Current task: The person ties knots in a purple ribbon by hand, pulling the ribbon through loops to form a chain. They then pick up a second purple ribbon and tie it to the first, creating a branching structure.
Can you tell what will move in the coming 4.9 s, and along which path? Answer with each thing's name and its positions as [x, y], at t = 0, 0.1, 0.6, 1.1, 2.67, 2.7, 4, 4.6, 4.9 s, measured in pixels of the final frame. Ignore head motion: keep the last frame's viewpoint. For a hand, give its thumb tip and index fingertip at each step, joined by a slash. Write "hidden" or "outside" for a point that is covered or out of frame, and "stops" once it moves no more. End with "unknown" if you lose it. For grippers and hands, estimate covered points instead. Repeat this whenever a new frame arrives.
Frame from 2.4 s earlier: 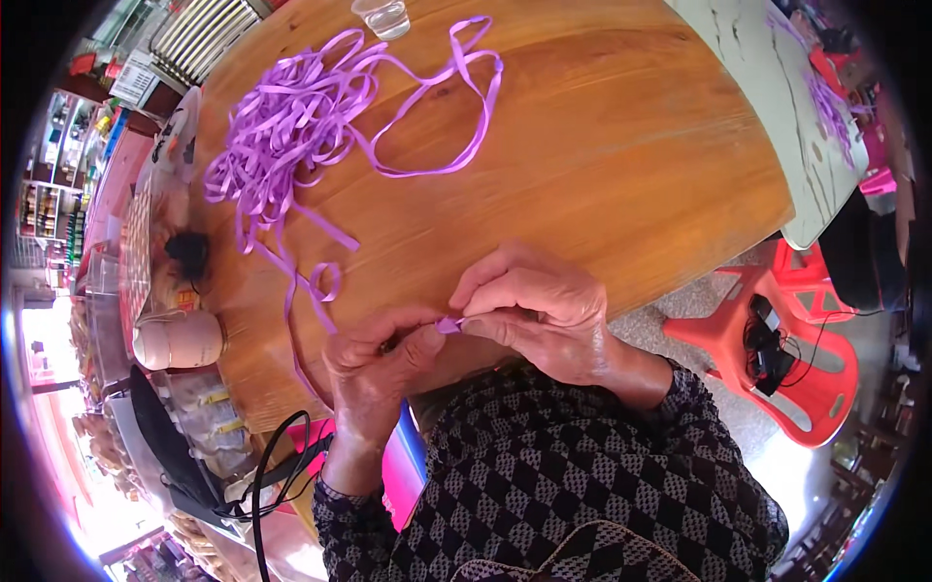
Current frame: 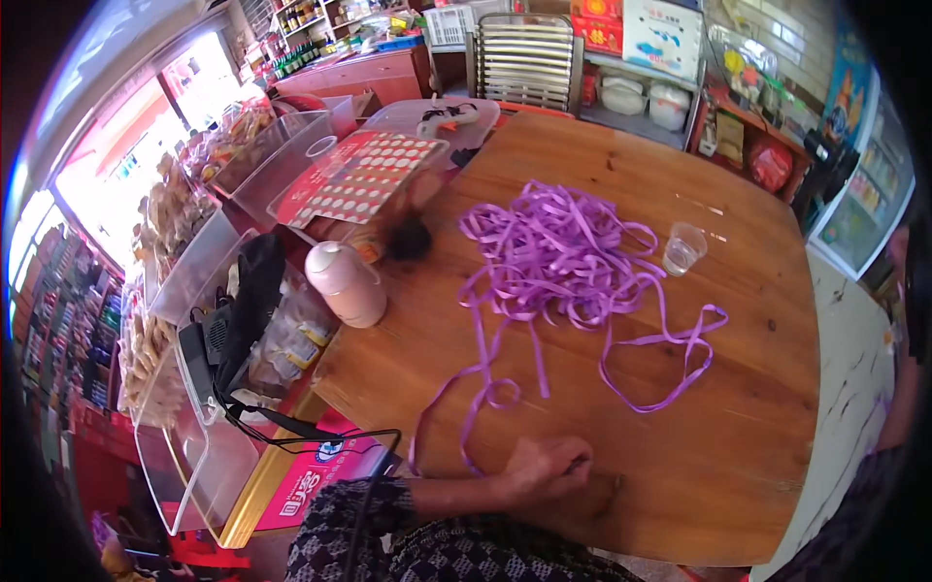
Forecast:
purple ribbon with clasp ends: [469, 436] [473, 431] [499, 427] [491, 429] [624, 491] [624, 490] [608, 496] stops
folded purple ribbon: hidden [815, 148] [345, 133] [340, 178] stops
left hand: [585, 465]/[586, 456] [590, 464]/[590, 454] [599, 467]/[594, 458] [595, 464]/[592, 462] [616, 489]/[617, 484] [614, 488]/[615, 482] [599, 495]/[599, 489] [604, 490]/[605, 484] [602, 494]/[607, 485]
right hand: [880, 207]/[878, 204] [833, 151]/[835, 155] [331, 90]/[330, 85] [466, 184]/[464, 174] [634, 498]/[639, 487] [632, 498]/[638, 485] [613, 506]/[625, 500] [615, 500]/[622, 486] [614, 502]/[625, 485]

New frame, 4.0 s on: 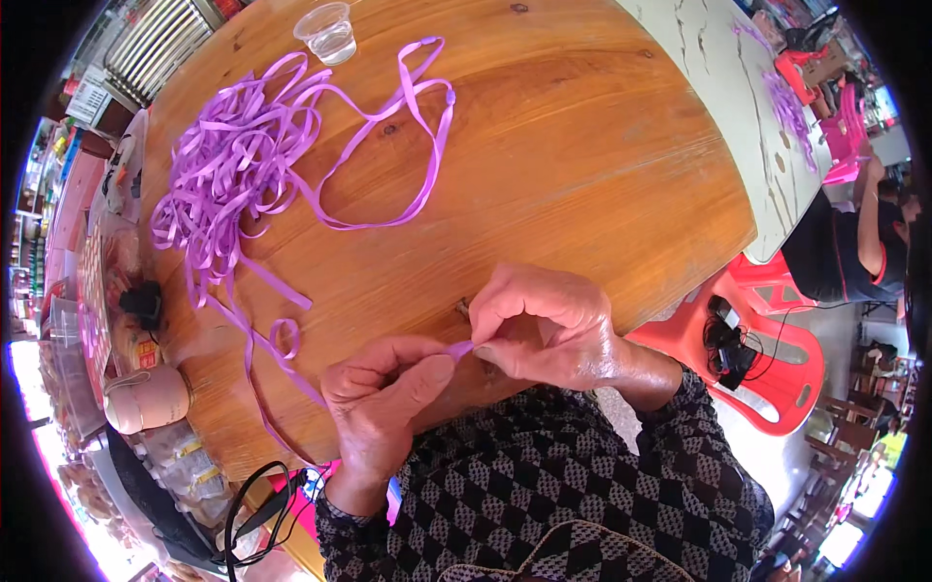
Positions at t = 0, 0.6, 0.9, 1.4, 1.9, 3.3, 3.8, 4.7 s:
purple ribbon with clasp ends: [459, 349] [453, 335] [461, 336] [327, 403] [466, 341] [293, 422] [355, 261] [417, 361]
left hand: [443, 361]/[443, 350] [450, 345]/[450, 333] [454, 351]/[453, 332] [455, 355]/[459, 346] [450, 346]/[449, 340] [209, 476]/[172, 447] [153, 318]/[125, 314] [436, 378]/[424, 337]
right hand: [482, 350]/[484, 337] [482, 338]/[472, 317] [477, 346]/[465, 319] [481, 349]/[473, 332] [483, 335]/[480, 327] [441, 448]/[408, 423] [497, 222]/[499, 227] [472, 360]/[451, 350]

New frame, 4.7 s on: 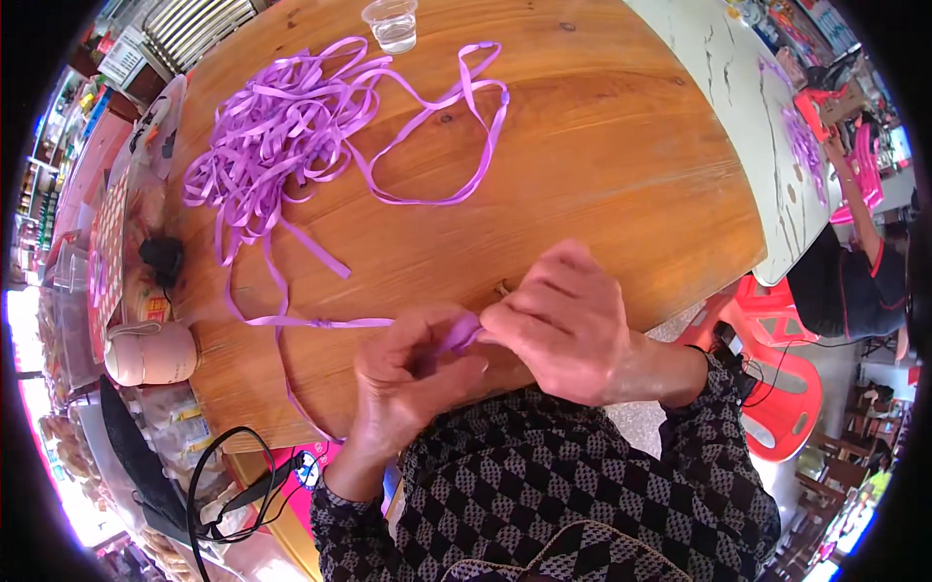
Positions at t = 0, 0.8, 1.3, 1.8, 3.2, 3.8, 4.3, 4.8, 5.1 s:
purple ribbon with clasp ends: [457, 335] [422, 326] [426, 318] [456, 270] [490, 271] [506, 273] [473, 349] [502, 276] [497, 256]
left hand: [471, 355]/[465, 313] [427, 324]/[427, 313] [423, 317]/[429, 311] [450, 335]/[418, 280] [289, 314]/[300, 331] [247, 342]/[250, 362] [263, 349]/[273, 351] [238, 365]/[238, 366] [212, 356]/[217, 355]
right hand: [509, 339]/[496, 323] [470, 312]/[463, 301] [483, 317]/[479, 299] [569, 242]/[561, 233] [636, 221]/[635, 206] [647, 232]/[648, 218] [597, 272]/[598, 251] [747, 192]/[741, 190] [760, 183]/[750, 175]

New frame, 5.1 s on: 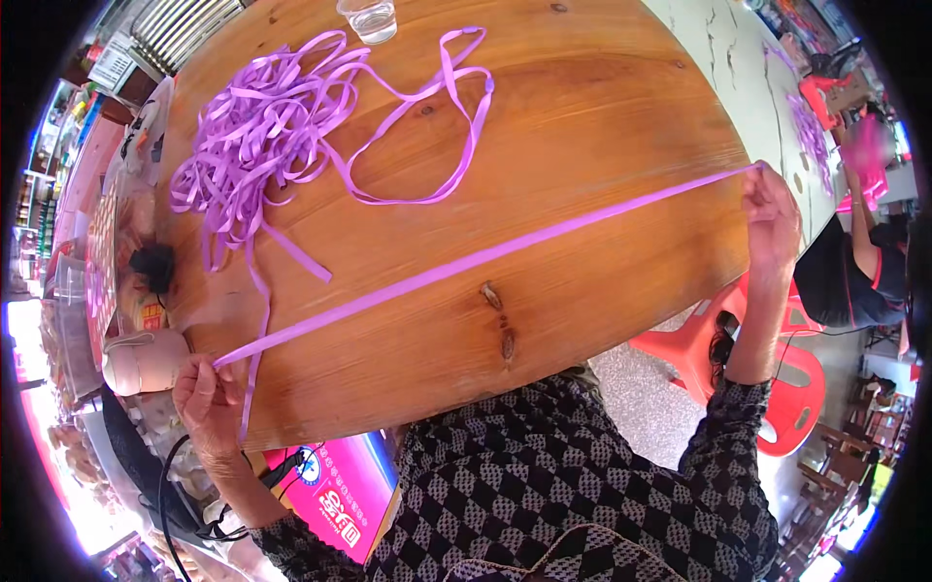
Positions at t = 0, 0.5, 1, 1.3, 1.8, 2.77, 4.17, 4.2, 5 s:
purple ribbon with clasp ends: [481, 258] [446, 260] [529, 347] [488, 366] [485, 360] [490, 364] [440, 370] [440, 370] [471, 346]
left hand: [205, 362]/[210, 361] [172, 345]/[173, 330] [352, 332]/[368, 307] [403, 335]/[416, 317] [436, 344]/[430, 314] [441, 342]/[438, 322] [444, 348]/[433, 328] [443, 349]/[431, 330] [430, 337]/[418, 282]
right hand: [768, 174]/[757, 165] [759, 170]/[747, 149] [510, 295]/[493, 274] [456, 333]/[451, 316] [465, 326]/[454, 307] [471, 324]/[467, 310] [460, 344]/[459, 325] [459, 344]/[459, 325] [486, 311]/[483, 309]

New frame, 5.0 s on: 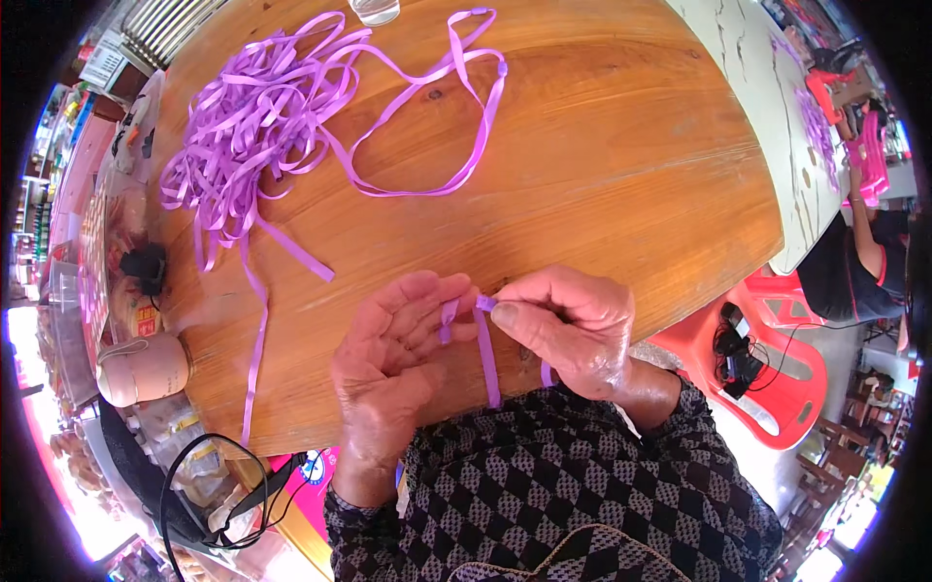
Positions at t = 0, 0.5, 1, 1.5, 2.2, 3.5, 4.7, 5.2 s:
purple ribbon with clasp ends: [486, 349] [495, 358] [508, 318] [486, 331] [471, 331] [478, 347] [471, 333] [463, 332]
left hand: [443, 340]/[428, 281] [445, 388]/[425, 257] [484, 391]/[446, 273] [471, 353]/[461, 335] [464, 351]/[451, 331] [467, 360]/[459, 340] [455, 341]/[453, 324] [451, 344]/[444, 325]
right hand: [503, 311]/[498, 309] [483, 324]/[488, 282] [496, 324]/[501, 299] [503, 344]/[501, 322] [504, 354]/[493, 328] [490, 357]/[485, 338] [482, 337]/[481, 332] [479, 331]/[475, 316]

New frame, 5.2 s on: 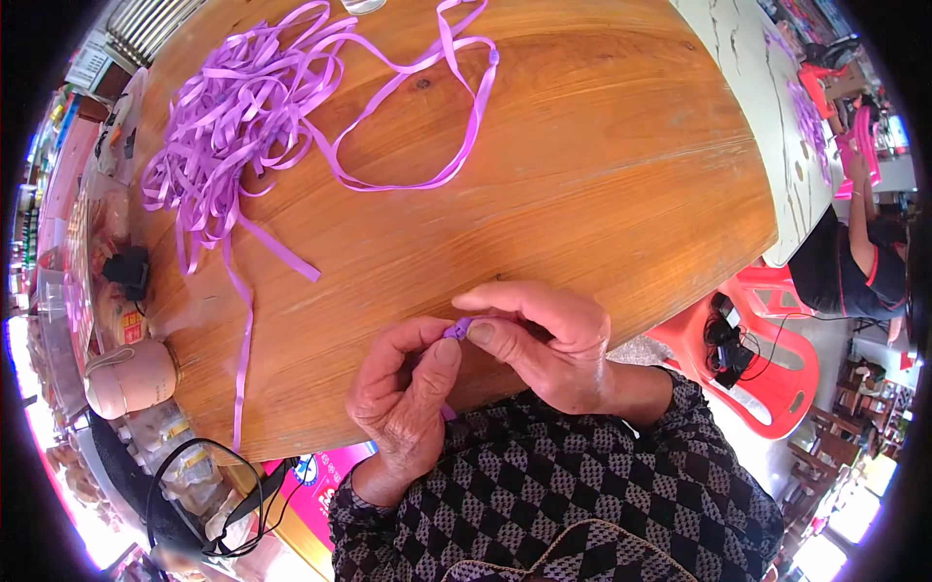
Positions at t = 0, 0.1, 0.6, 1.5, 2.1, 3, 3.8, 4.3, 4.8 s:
purple ribbon with clasp ends: [457, 330] [457, 333] [462, 344] [489, 328] [582, 321] [553, 360] [529, 352] [520, 349] [519, 357]
left hand: [446, 343]/[437, 323] [445, 347]/[438, 328] [449, 355]/[440, 343] [470, 330]/[466, 321] [568, 327]/[566, 309] [523, 374]/[534, 351] [525, 354]/[517, 337] [513, 348]/[496, 341] [508, 357]/[495, 343]
right hand: [475, 330]/[470, 313] [475, 335]/[472, 314] [477, 343]/[477, 334] [503, 332]/[495, 327] [593, 325]/[588, 312] [559, 359]/[567, 349] [538, 357]/[541, 336] [534, 357]/[536, 341] [535, 361]/[533, 352]

